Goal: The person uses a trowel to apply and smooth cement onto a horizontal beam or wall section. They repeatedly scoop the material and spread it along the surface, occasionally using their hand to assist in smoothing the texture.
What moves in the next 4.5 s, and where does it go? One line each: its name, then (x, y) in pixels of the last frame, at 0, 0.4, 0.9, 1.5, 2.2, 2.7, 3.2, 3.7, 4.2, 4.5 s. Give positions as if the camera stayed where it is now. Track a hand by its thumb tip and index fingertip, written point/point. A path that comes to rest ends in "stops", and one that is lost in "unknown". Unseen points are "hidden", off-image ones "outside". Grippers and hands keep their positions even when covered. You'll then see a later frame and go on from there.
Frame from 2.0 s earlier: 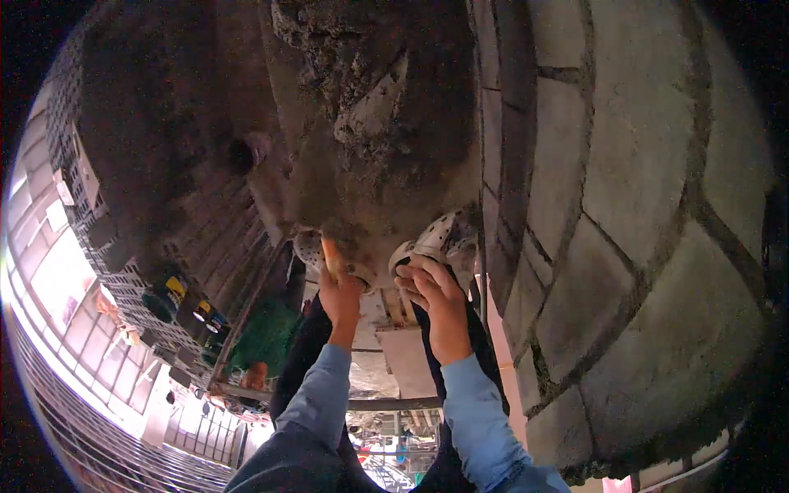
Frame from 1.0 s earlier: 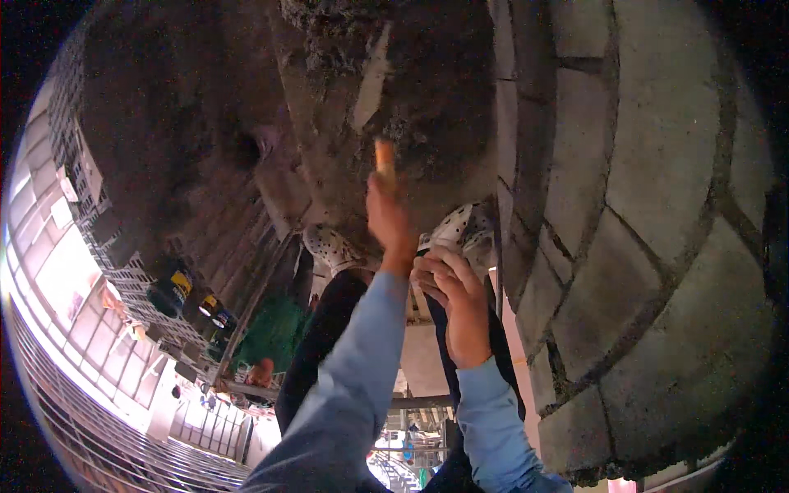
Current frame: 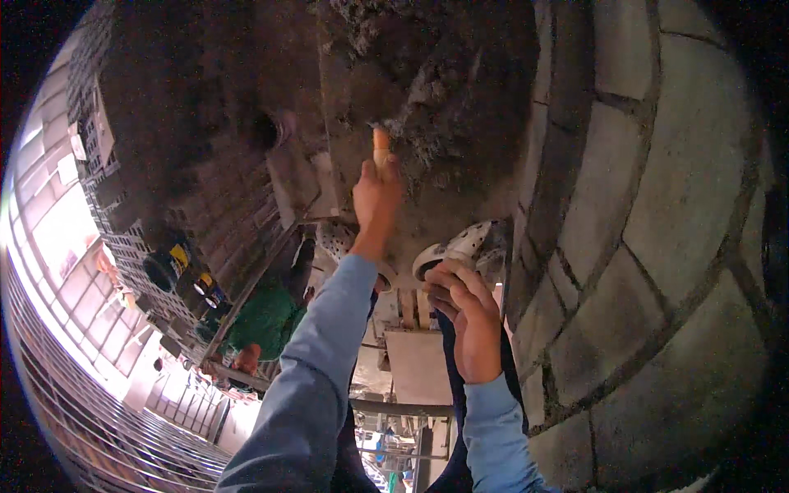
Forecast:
trowel with orange wooden handle: (380, 123) (397, 152) (419, 127) (401, 158) (359, 184) (393, 164) (368, 177) (398, 120) (365, 141) (347, 126)
left hand: (388, 158)/(376, 171) (405, 200)/(383, 190) (420, 156)/(423, 179) (397, 186)/(398, 207) (353, 220)/(360, 223) (394, 215)/(380, 216) (372, 208)/(367, 211) (389, 155)/(382, 161) (352, 177)/(341, 183) (318, 166)/(304, 169)
right hand: (456, 287)/(443, 266) (451, 281)/(441, 258) (468, 287)/(454, 268) (469, 289)/(456, 267) (457, 300)/(442, 275) (467, 299)/(451, 268) (476, 292)/(458, 263) (477, 293)/(459, 264) (502, 310)/(483, 284) (532, 328)/(512, 295)

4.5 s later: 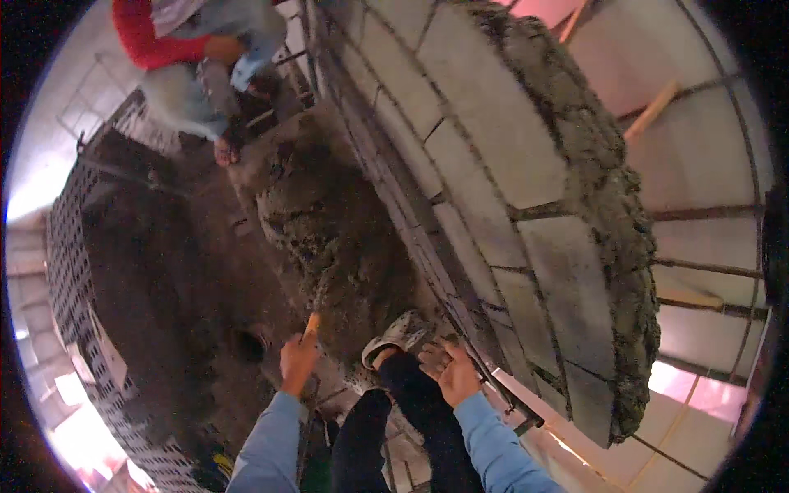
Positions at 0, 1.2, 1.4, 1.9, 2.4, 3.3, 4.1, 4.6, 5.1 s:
trowel with orange wooden handle: (316, 312) outside outside outside outside outside outside (296, 276) (302, 276)
left hand: (312, 336)/(305, 343) outside outside outside outside outside outside (309, 313)/(311, 329) (315, 293)/(321, 302)
right hand: (449, 344)/(436, 340) (424, 52)/(405, 35) (441, 59)/(426, 40) (447, 70)/(438, 54) (441, 78)/(428, 64) (395, 254)/(375, 255) (407, 338)/(393, 337) (427, 359)/(413, 359) (401, 334)/(391, 335)

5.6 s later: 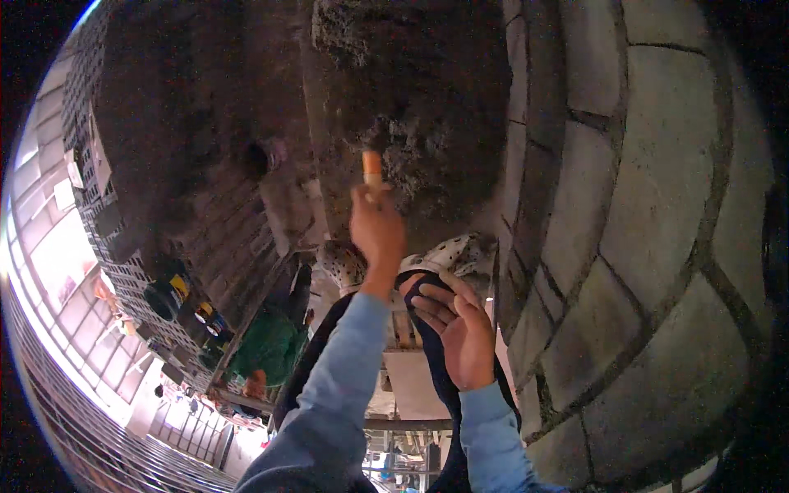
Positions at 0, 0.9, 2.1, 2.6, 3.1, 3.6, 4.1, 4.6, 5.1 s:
trowel with orange wooden handle: (370, 148) (384, 120) hidden hidden hidden hidden hidden hidden hidden
left hand: (381, 186)/(374, 191) (390, 143)/(393, 159) unknown
right hand: (462, 296)/(442, 274) (474, 290)/(452, 271) (415, 143)/(366, 125) unknown

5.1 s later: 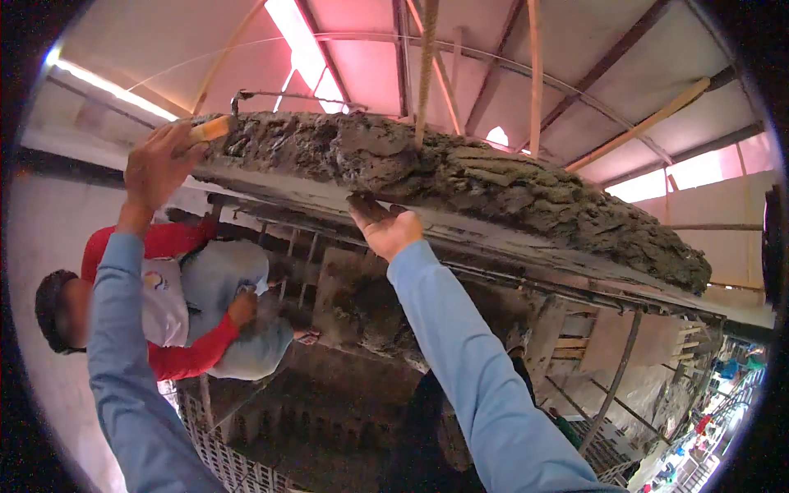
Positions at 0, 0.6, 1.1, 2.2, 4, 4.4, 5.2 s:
trowel with orange wooden handle: (237, 116) (202, 151) (204, 182) (296, 183) (465, 376) (505, 379) (511, 346)
left hand: (197, 148)/(186, 125) (174, 190)/(159, 168) (171, 223)/(156, 203) (248, 224)/(231, 194) (484, 387)/(478, 392) (516, 378)/(521, 372) (521, 333)/(517, 335)
right hand: (390, 199)/(371, 190) (390, 200)/(368, 191) (384, 197)/(367, 189) (401, 197)/(380, 186) outside (507, 363)/(496, 371) (530, 318)/(513, 322)

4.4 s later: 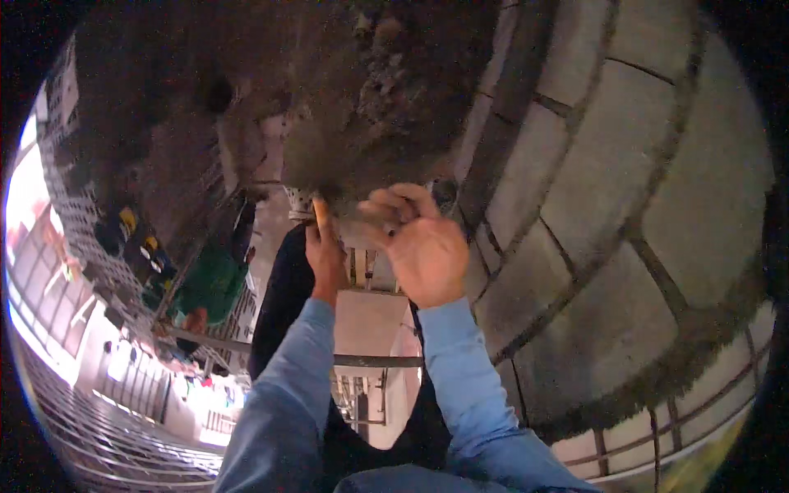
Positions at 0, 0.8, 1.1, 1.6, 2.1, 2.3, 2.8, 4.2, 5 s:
trowel with orange wooden handle: (317, 195) (366, 190) (425, 103) (387, 117) (357, 134) (371, 178) (468, 115) (390, 64) (346, 190)
left hand: (323, 217)/(332, 219) (391, 203)/(385, 197) (444, 120)/(446, 131) (406, 151)/(399, 156) (373, 168)/(357, 168) (386, 211)/(377, 207) (464, 135)/(453, 148) (386, 94)/(373, 110) (361, 199)/(358, 202)
right hand: (439, 223)/(399, 191) (494, 240)/(475, 203) (503, 244)/(486, 204) (490, 244)/(475, 207) (471, 240)/(458, 207) (480, 242)/(468, 208) (498, 235)/(484, 200) (487, 231)/(473, 192) (477, 228)/(465, 192)

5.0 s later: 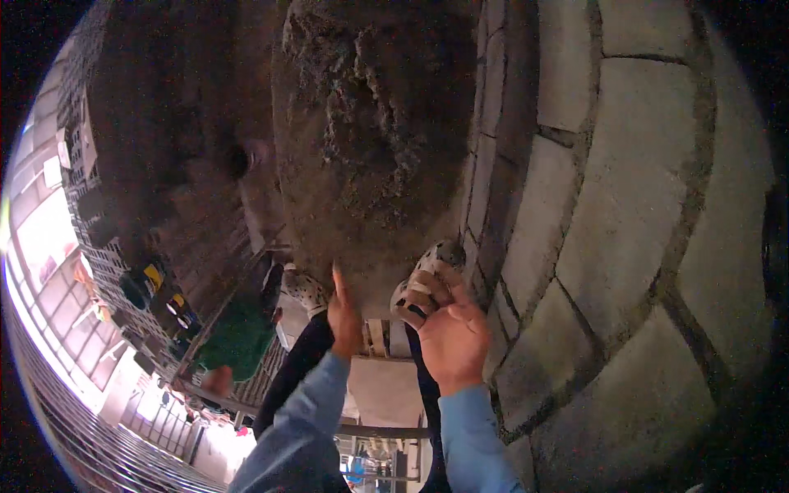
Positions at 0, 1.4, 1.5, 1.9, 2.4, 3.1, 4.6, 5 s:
trowel with orange wooden handle: (335, 264) (247, 195) (224, 186) (193, 157) hidden hidden hidden hidden
left hand: (349, 272)/(351, 273) (222, 234)/(223, 251) (199, 230)/(201, 252) (149, 206)/(144, 233) unknown
right hand: (456, 309)/(440, 264) (485, 424)/(481, 404) (466, 425)/(461, 396) (447, 445)/(442, 423) (482, 389)/(476, 367) unknown

